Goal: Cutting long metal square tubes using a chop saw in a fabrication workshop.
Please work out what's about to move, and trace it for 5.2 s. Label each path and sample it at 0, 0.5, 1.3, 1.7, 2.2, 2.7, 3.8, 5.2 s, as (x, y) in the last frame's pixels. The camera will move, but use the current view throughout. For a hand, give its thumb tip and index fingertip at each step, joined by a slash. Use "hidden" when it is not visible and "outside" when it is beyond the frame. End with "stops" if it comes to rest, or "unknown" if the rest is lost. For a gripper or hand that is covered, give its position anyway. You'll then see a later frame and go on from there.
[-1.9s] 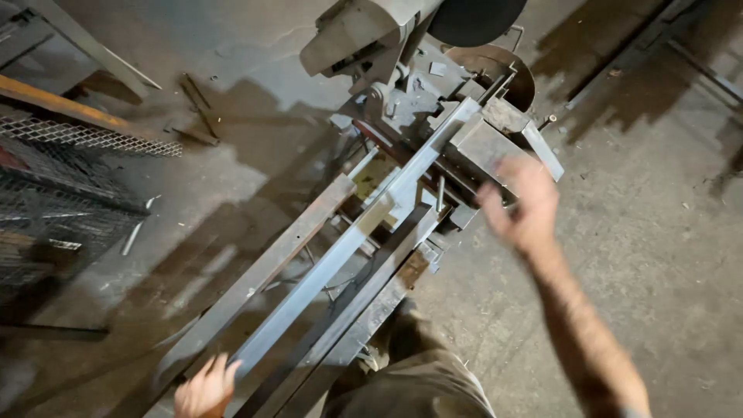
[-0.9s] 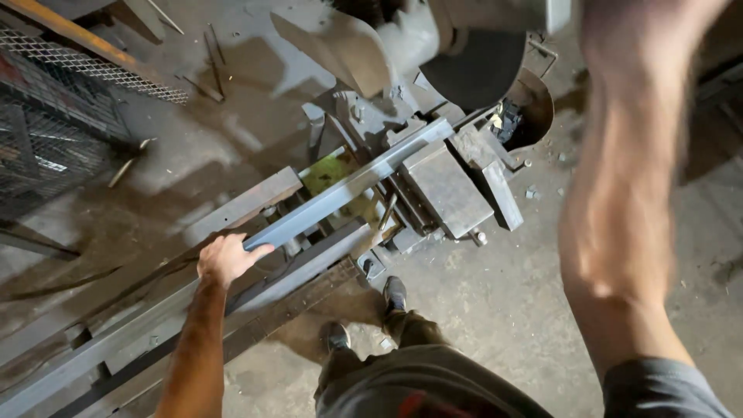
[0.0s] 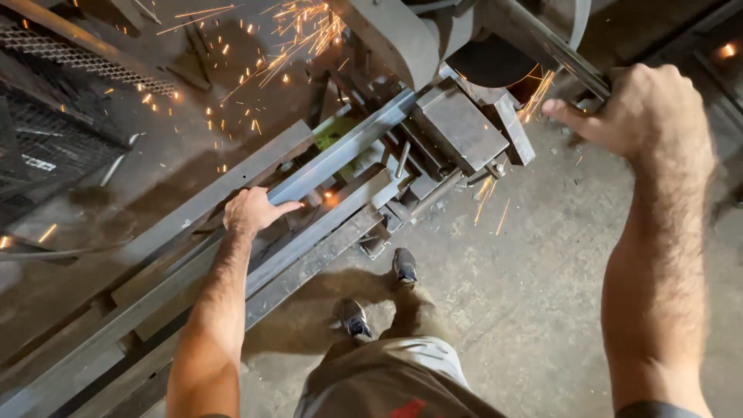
long grey steel bar: (250, 212) (250, 211) (252, 208) (253, 206) (252, 204) (248, 209) (249, 205) (255, 198)
left hand: (300, 206)/(273, 198) (302, 207)/(275, 201) (304, 203)/(276, 199) (303, 203)/(275, 198) (300, 201)/(276, 197) (295, 204)/(276, 193) (294, 202)/(269, 191) (294, 199)/(277, 178)
right hand: (557, 114)/(633, 108) (551, 113)/(602, 85) (552, 117)/(599, 94) (553, 120)/(592, 90) (551, 124)/(592, 97) (542, 132)/(581, 99) (540, 144)/(586, 102) (536, 147)/(581, 105)

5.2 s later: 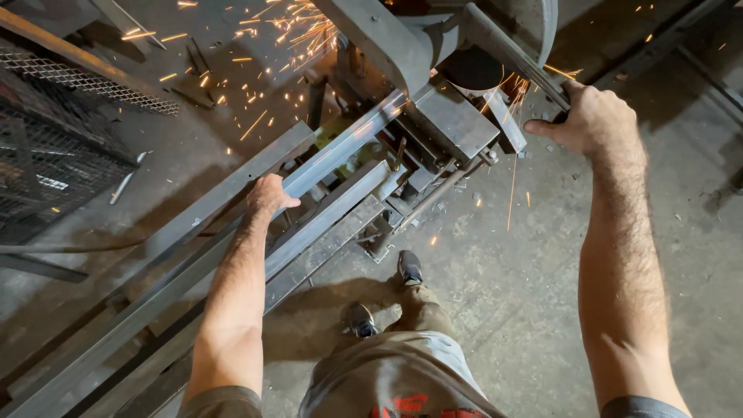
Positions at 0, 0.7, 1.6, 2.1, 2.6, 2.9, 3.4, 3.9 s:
right hand: (526, 135)/(566, 92) (525, 136)/(561, 101) (523, 139)/(558, 102) (523, 140)/(558, 105) (522, 143)/(557, 111) (523, 147)/(557, 114) (523, 145)/(557, 116) (520, 130)/(558, 94)

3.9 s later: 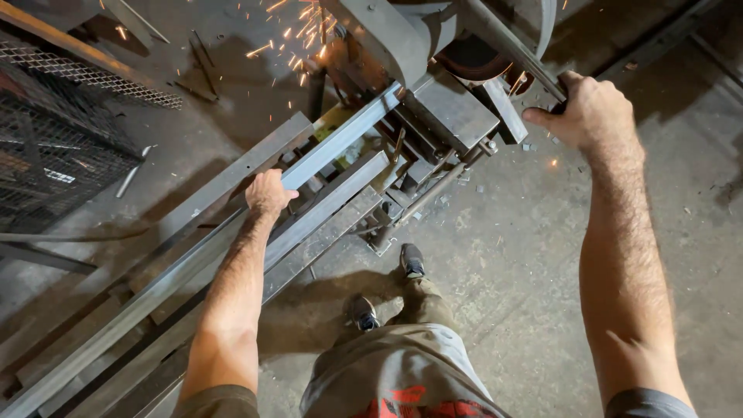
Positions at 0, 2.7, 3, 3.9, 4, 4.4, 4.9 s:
long grey steel bar: (260, 200) (157, 316) (195, 310) (209, 376) (195, 356) (94, 362) outside
chop saw head with blade and lever: (457, 26) outside outside stops
left hand: (296, 194)/(281, 180) (163, 327)/(131, 315) (149, 360)/(126, 360) (130, 413)/(121, 415) (148, 400)/(125, 401) (176, 359)/(159, 361) outside
right hand: (524, 122)/(565, 84) (280, 91)/(310, 56) (275, 251)/(269, 211) (431, 265)/(424, 249) (394, 266)/(388, 247) outside/(21, 320) outside

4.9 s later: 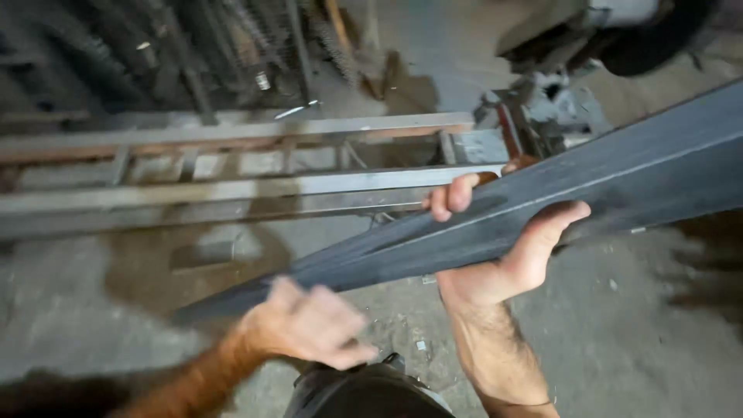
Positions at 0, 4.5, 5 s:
long grey steel bar: (476, 226) (383, 182) (395, 182)
chop saw head with blade and lever: (609, 23) (609, 23) (640, 40)
left hand: (353, 328)/(362, 326) (401, 192)/(401, 169) (425, 187)/(409, 171)

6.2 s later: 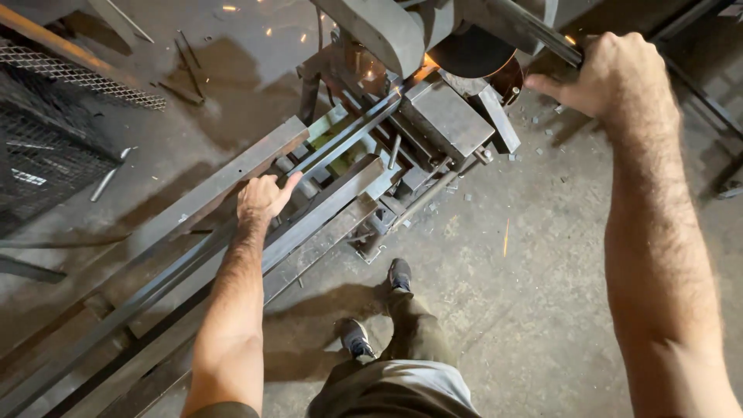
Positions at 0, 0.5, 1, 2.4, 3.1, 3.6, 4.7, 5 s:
chop saw head with blade and lever: (453, 21) (455, 27) (462, 21) (462, 21) (464, 21) stops
right hand: (535, 87)/(595, 76) (537, 89)/(577, 62) (537, 89)/(581, 66) (525, 98)/(578, 84) (530, 98)/(578, 98) (532, 100)/(578, 103) stops

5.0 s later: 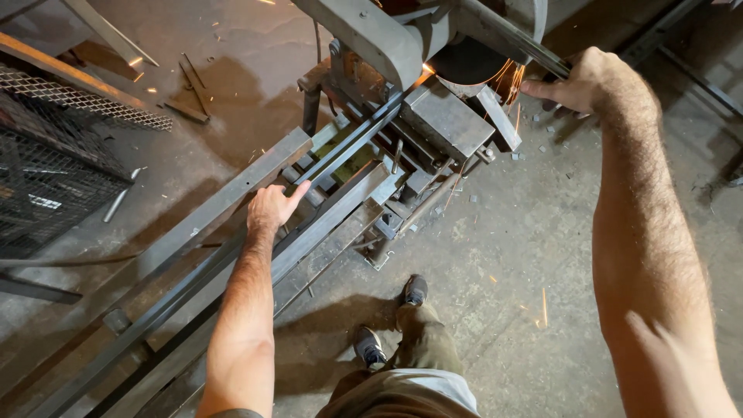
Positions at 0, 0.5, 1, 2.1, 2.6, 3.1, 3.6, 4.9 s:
right hand: (524, 97)/(566, 99) (521, 97)/(556, 102) (523, 99)/(566, 102) (522, 103)/(554, 110) (521, 105)/(557, 112) (519, 108)/(555, 118) (517, 103)/(547, 117) (518, 110)/(545, 124)

